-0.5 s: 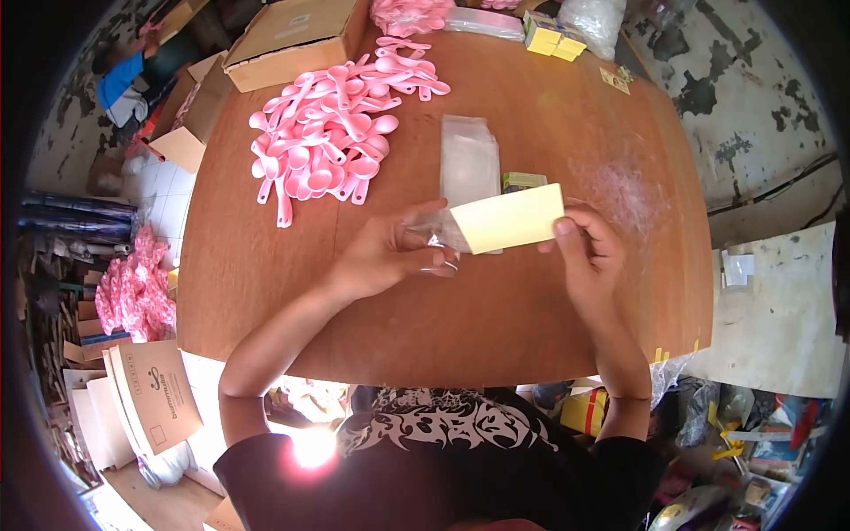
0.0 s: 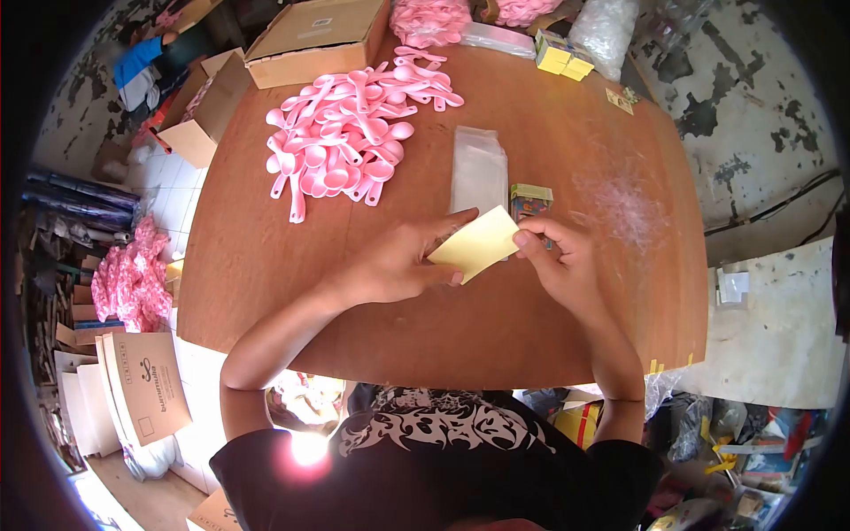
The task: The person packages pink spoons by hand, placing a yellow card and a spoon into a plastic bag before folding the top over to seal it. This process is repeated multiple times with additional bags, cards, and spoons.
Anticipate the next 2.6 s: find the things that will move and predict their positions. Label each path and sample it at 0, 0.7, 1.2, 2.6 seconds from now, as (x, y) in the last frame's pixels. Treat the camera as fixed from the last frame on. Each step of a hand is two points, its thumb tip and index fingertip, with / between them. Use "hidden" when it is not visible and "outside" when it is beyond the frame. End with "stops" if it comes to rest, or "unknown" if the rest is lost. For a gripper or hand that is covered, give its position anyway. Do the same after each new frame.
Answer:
yellow card: (474, 244) (454, 259) (452, 261) (435, 270)
clear plastic bag: (458, 252) (454, 259) (452, 261) (442, 264)
right hand: (520, 229)/(516, 228) (449, 488)/(418, 510) (507, 254)/(499, 239) (464, 271)/(456, 251)

